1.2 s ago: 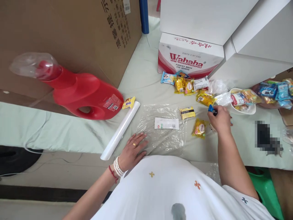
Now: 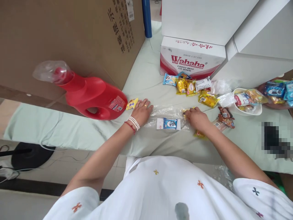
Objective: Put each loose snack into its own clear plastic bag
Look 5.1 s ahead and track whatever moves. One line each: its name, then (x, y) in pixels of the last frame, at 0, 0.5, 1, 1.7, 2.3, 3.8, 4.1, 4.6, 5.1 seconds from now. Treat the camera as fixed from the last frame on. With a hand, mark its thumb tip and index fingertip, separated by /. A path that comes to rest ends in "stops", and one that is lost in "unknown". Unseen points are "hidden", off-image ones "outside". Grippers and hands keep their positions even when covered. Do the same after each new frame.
white flat snack packet: (162, 124) (178, 122) (161, 122) (177, 120) (178, 121) (181, 120) (181, 118) (219, 115) (245, 101)
small blue snack packet: (170, 123) (172, 124) (167, 124) (170, 122) (173, 123) (177, 125) (178, 121) hidden hidden
clear plastic wrap sheet: (167, 117) (162, 117) (157, 124) (166, 122) (166, 123) (179, 122) (179, 119) (217, 115) (245, 101)
left hand: (148, 111)/(152, 109) (166, 127)/(171, 122) (143, 124)/(146, 118) (165, 127)/(173, 124) (171, 131)/(177, 127) (176, 120)/(178, 118) (178, 120)/(173, 114) (168, 126)/(169, 125) (154, 132)/(155, 132)
right hand: (189, 116)/(187, 116) (169, 108)/(167, 108) (174, 127)/(165, 125) (190, 119)/(190, 116) (185, 118)/(183, 118) (180, 124)/(179, 116) (181, 122)/(180, 112) (216, 121)/(216, 115) (252, 118)/(245, 116)

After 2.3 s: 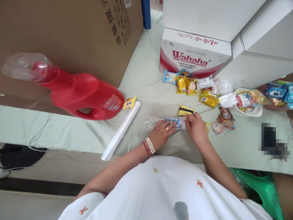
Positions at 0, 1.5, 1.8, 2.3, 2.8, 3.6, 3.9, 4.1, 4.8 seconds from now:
white flat snack packet: (179, 123) (180, 123) (179, 120) (217, 119) (246, 103) (248, 105) stops
clear plastic wrap sheet: (166, 123) (178, 123) (178, 120) (215, 118) (246, 103) (248, 105) stops
clear plastic wrap sheet: (228, 100) (228, 100) (228, 100) (228, 100) (228, 100) (198, 122) (176, 124) (175, 123) (170, 126)
left hand: (171, 132)/(177, 128) (176, 121)/(178, 118) (178, 121)/(173, 114) (168, 127)/(169, 126) (153, 133)/(155, 132) (166, 124)/(171, 130) (173, 121)/(170, 123) (170, 120)/(168, 123) (167, 122)/(171, 127)
right hand: (185, 119)/(183, 119) (180, 125)/(179, 116) (182, 123)/(180, 112) (217, 122)/(218, 116) (252, 119)/(246, 117) (202, 121)/(199, 122) (185, 130)/(186, 131) (187, 128)/(187, 123) (201, 110)/(200, 106)

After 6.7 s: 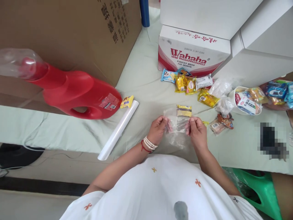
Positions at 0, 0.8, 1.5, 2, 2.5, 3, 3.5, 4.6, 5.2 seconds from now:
clear plastic wrap sheet: (177, 127) (182, 129) (187, 131) (167, 123) (171, 124) (176, 128) (175, 132) (172, 132) (172, 132)
yellow cake snack packet: (204, 124) (204, 124) (204, 124) (204, 124) (204, 124) (204, 124) (204, 124) (187, 132) (175, 131)
left hand: (169, 117)/(169, 122) (176, 125)/(173, 126) (168, 122)/(166, 123) (144, 120)/(141, 123) (155, 119)/(149, 120) (156, 129)/(154, 123) (151, 144)/(152, 144) (150, 146)/(160, 133) (149, 150)/(152, 149)
right hand: (191, 118)/(188, 122) (200, 123)/(198, 126) (213, 127)/(210, 131) (192, 112)/(190, 115) (187, 132)/(190, 123) (197, 134)/(198, 129) (198, 133)/(198, 130) (185, 138)/(185, 128) (189, 158)/(185, 157)

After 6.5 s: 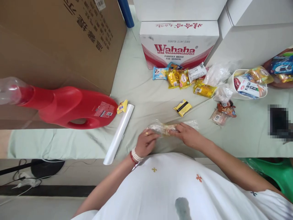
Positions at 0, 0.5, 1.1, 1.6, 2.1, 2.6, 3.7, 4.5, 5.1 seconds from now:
clear plastic wrap sheet: (171, 128) (174, 128) (178, 129) (188, 129) (252, 72) (253, 74) stops
yellow cake snack packet: (170, 129) (170, 128) (178, 129) (188, 129) (252, 72) (253, 74) stops
clear plastic wrap sheet: (224, 93) (224, 93) (224, 93) (224, 93) (224, 93) (224, 91) (173, 121) (181, 116) (158, 130)
left hand: (154, 134)/(159, 132) (166, 130)/(165, 133) (174, 128)/(171, 124) (185, 144)/(188, 124) (165, 132)/(164, 127) (153, 130)/(152, 130) (162, 119)/(160, 123) (171, 121)/(168, 122) (151, 124)/(154, 130)
right hand: (180, 134)/(168, 132) (178, 136)/(166, 134) (185, 128)/(182, 128) (185, 134)/(184, 125) (257, 66)/(258, 68) (229, 94)/(232, 90) (180, 118)/(181, 119) (183, 121)/(186, 123) (191, 113)/(192, 112)

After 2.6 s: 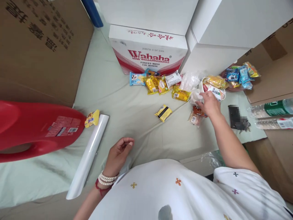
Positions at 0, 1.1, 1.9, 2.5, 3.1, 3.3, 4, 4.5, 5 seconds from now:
clear plastic wrap sheet: (196, 97) (154, 130) (161, 124) (138, 143) (144, 133) (143, 134) (143, 141) (149, 127) (150, 132)
left hand: (133, 142)/(133, 142) (143, 129)/(141, 133) (152, 131)/(150, 131) (130, 138)/(135, 143) (136, 135)/(132, 133) (134, 135)/(132, 134) (114, 134)/(110, 124) (145, 127)/(144, 131) (126, 136)/(124, 138)
right hand: (200, 99)/(202, 95) (162, 125)/(163, 126) (165, 128)/(167, 129) (171, 120)/(172, 118) (157, 125)/(157, 122) (151, 132)/(155, 129) (160, 133)/(160, 130) (160, 128)/(161, 126) (176, 123)/(176, 121)

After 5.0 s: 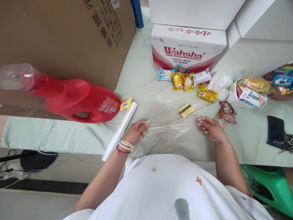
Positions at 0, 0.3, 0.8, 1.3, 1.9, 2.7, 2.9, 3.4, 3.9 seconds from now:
clear plastic wrap sheet: (172, 124) (171, 121) (169, 123) (163, 126) (162, 129) (165, 120) (164, 120) (162, 123) (166, 122)
yellow cake snack packet: (207, 94) (207, 94) (207, 94) (211, 97) (164, 125) (164, 125) (164, 125) (163, 124) (166, 123)
left hand: (150, 123)/(148, 125) (153, 127)/(158, 122) (164, 140)/(159, 121) (157, 138)/(158, 127) (143, 155)/(151, 141) (151, 119)/(143, 105) (151, 119)/(146, 113) (153, 123)/(158, 122) (161, 122)/(157, 115)
right hand: (199, 121)/(198, 120) (193, 121)/(195, 112) (212, 109)/(218, 100) (207, 106)/(213, 98) (177, 151)/(171, 138) (167, 109)/(165, 97) (164, 112)/(161, 110) (168, 129)/(160, 130) (177, 122)/(175, 121)

